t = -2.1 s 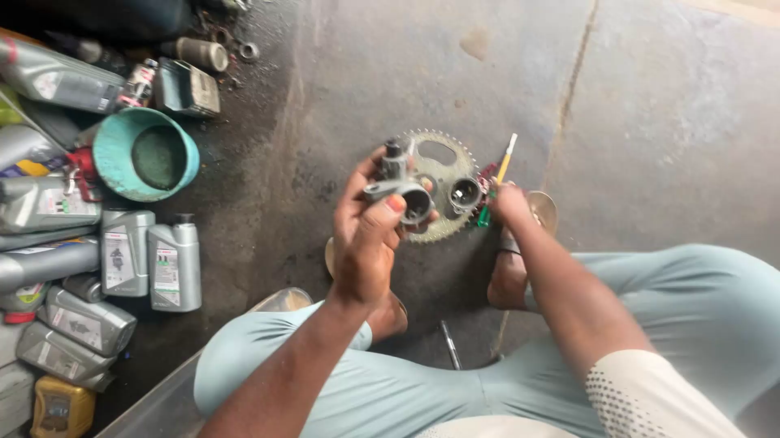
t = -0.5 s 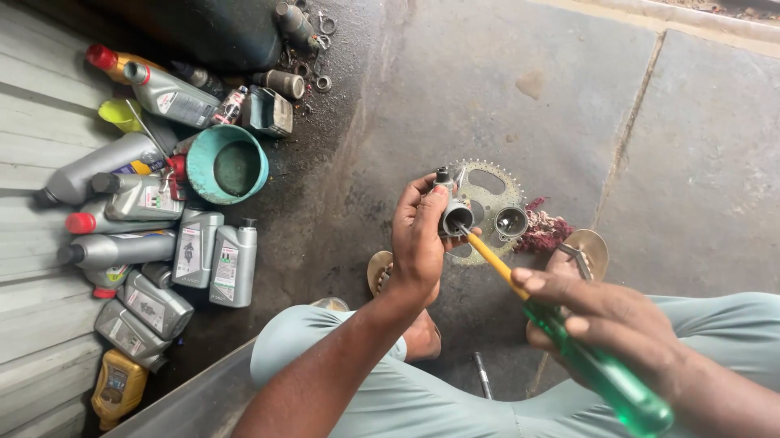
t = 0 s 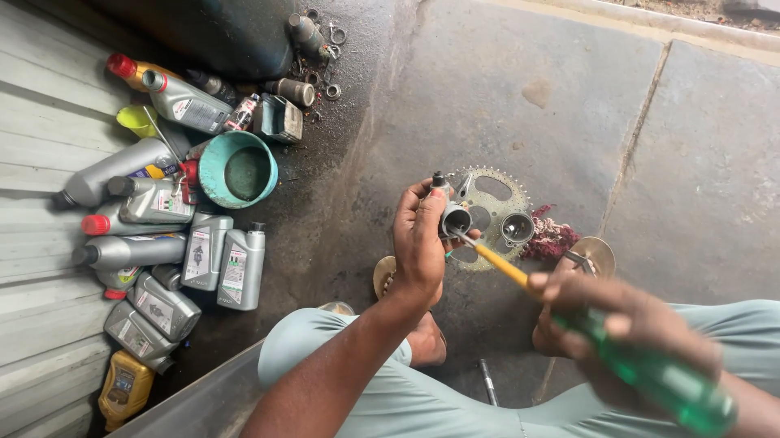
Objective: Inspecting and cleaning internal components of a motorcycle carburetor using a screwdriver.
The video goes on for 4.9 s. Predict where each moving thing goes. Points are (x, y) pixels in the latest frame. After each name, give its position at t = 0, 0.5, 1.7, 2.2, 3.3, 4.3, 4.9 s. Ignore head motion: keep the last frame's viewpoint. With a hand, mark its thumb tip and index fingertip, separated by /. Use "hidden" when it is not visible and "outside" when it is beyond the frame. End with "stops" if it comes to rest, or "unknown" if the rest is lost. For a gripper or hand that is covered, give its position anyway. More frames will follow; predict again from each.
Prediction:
green-handled screwdriver with yellow shaft: (573, 314) (529, 275) (531, 318) (506, 332) (499, 333) (591, 315) (529, 322)
right hand: (560, 341)/(584, 327) (531, 310)/(550, 281) (500, 319)/(501, 294) (482, 336)/(492, 304) (487, 330)/(468, 298) (529, 287)/(537, 274) (498, 300)/(492, 274)

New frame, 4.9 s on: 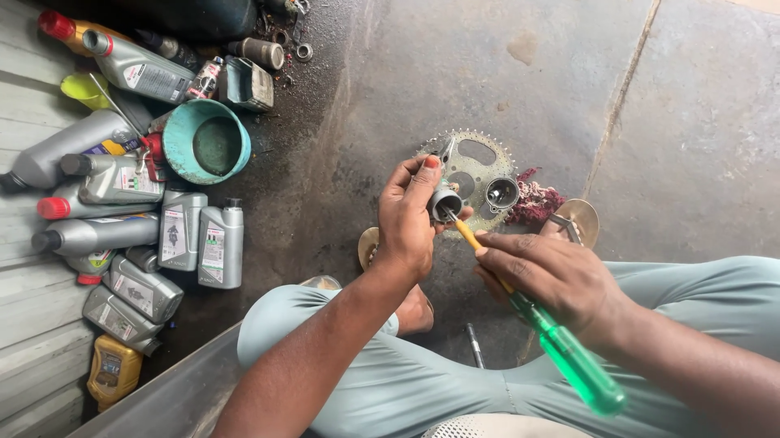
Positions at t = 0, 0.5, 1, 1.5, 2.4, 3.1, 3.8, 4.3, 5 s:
grey metal carburetor body: (444, 198) (443, 198) (457, 210) (441, 196) (448, 201) (441, 197) (436, 189) (441, 192) (406, 171)
green-handled screwdriver with yellow shaft: (522, 302) (509, 312) (589, 261) (509, 312) (544, 286) (498, 312) (450, 286) (462, 222) (462, 222)
left hand: (428, 164)/(438, 162) (425, 163)/(438, 169) (452, 172)/(463, 172) (429, 163)/(433, 157) (441, 168)/(448, 167) (426, 165)/(436, 164) (418, 162)/(430, 162) (421, 163)/(433, 165) (379, 145)/(396, 140)
right hand: (490, 280)/(482, 254) (484, 281)/(478, 257) (525, 244)/(533, 233) (497, 288)/(472, 260) (499, 264)/(500, 246) (489, 294)/(466, 264) (466, 316)/(442, 294) (462, 297)/(442, 282) (505, 214)/(492, 206)

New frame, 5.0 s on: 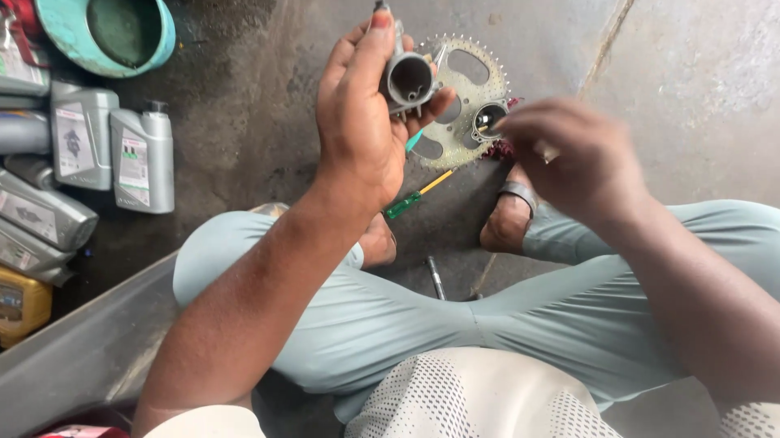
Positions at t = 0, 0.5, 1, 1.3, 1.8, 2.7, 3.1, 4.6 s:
grey metal carburetor body: (405, 71) (414, 79) (408, 77) (416, 89) (445, 113) (449, 129) (449, 127) (460, 134)
green-handled screwdriver with yellow shaft: (420, 193) (419, 210) (419, 221) (630, 222) (713, 179) (589, 214) (571, 216) (636, 167)
left hand: (375, 24)/(394, 27) (381, 32)/(400, 35) (382, 27)/(399, 28) (398, 37)/(408, 39) (439, 66)/(445, 68) (448, 84)/(449, 87) (447, 82)/(445, 86) (466, 90)/(464, 94)
right hand: (513, 141)/(501, 128) (435, 217)/(427, 211) (426, 247)/(430, 235) (599, 225)/(599, 210) (631, 150)/(644, 139) (519, 191)/(523, 175) (513, 197)/(510, 178) (544, 161)/(556, 143)

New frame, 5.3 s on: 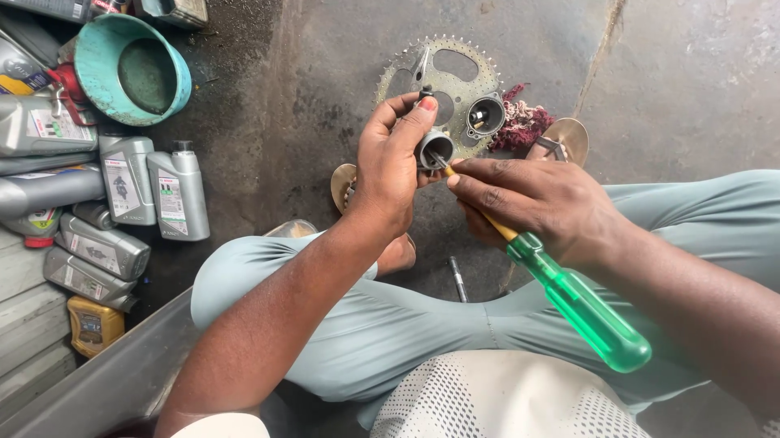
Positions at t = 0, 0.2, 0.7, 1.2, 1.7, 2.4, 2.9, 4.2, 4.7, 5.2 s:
grey metal carburetor body: (433, 142) (430, 141) (422, 138) (437, 146) (446, 158) (428, 138) (401, 112) (447, 147) (444, 144) (434, 137)
green-handled screwdriver with yellow shaft: (518, 243) (512, 244) (487, 259) (577, 200) (607, 210) (496, 262) (547, 266) (605, 215) (601, 229) (626, 253)
left hand: (423, 102)/(427, 100) (419, 101)/(423, 100) (407, 99)/(413, 94) (436, 104)/(442, 104) (456, 120)/(457, 115) (416, 97)/(419, 89) (381, 70)/(390, 68) (439, 124)/(448, 101) (442, 118)/(448, 107) (432, 110)/(433, 100)
right hand: (475, 211)/(451, 182) (478, 214)/(446, 180) (469, 223)/(434, 197) (479, 186)/(476, 166) (502, 195)/(481, 174) (455, 214)/(435, 183) (469, 217)/(455, 191) (496, 187)/(484, 168) (489, 175)/(481, 163) (514, 208)/(508, 178)

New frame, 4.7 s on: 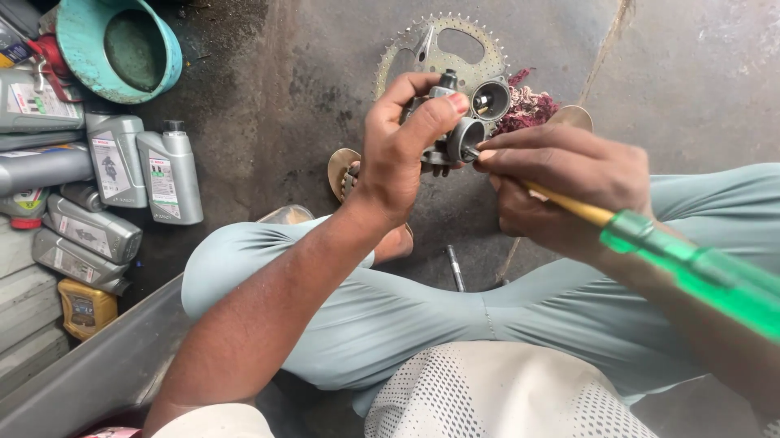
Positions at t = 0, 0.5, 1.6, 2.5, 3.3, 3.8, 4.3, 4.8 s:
grey metal carburetor body: (451, 131) (441, 124) (436, 126) (456, 147) (443, 135) (455, 145) (436, 130) (463, 155)
green-handled screwdriver with yellow shaft: (615, 225) (642, 252) (598, 266) (621, 273) (691, 252) (601, 289) (707, 273) (656, 239)
left hand: (450, 103)/(456, 92) (440, 94)/(440, 84) (419, 95)/(439, 105) (453, 123)/(462, 100) (429, 109)/(440, 82) (449, 123)/(451, 107) (428, 101)/(427, 94) (460, 133)/(473, 105)
right hand: (498, 166)/(491, 152) (523, 201)/(518, 170) (514, 195)/(504, 169) (513, 203)/(503, 187) (555, 204)/(563, 180) (505, 214)/(496, 187) (589, 207)/(594, 187) (530, 193)/(520, 180)

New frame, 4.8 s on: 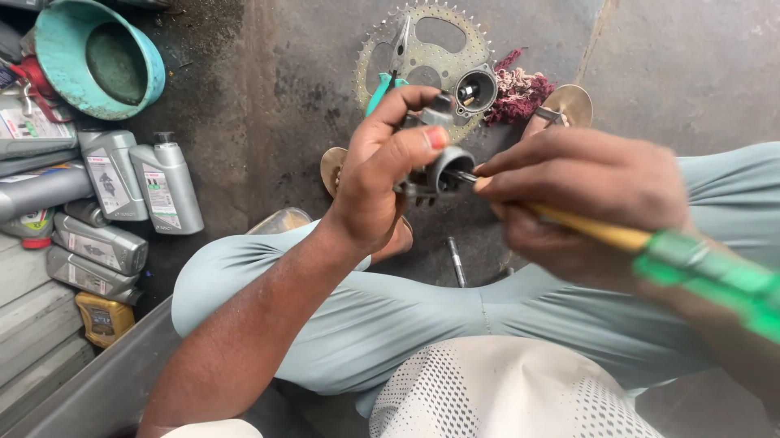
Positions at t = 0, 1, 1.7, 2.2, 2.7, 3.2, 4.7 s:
grey metal carburetor body: (436, 158) (436, 167) (421, 138) (426, 151) (428, 142) (422, 133) (401, 145)
green-handled screwdriver with yellow shaft: (636, 243) (654, 250) (522, 303) (665, 230) (568, 289) (570, 285) (682, 240)
left hand: (428, 137)/(445, 103) (433, 155)/(446, 108) (425, 121)/(416, 91) (416, 132)/(438, 91) (431, 134)/(433, 92) (418, 117)/(412, 86) (384, 126)/(404, 80)
right hand: (503, 198)/(489, 185) (511, 209)/(504, 194) (462, 232)/(438, 194) (508, 197)/(509, 174) (480, 213)/(462, 190) (476, 211)/(464, 186) (542, 197)/(545, 189)

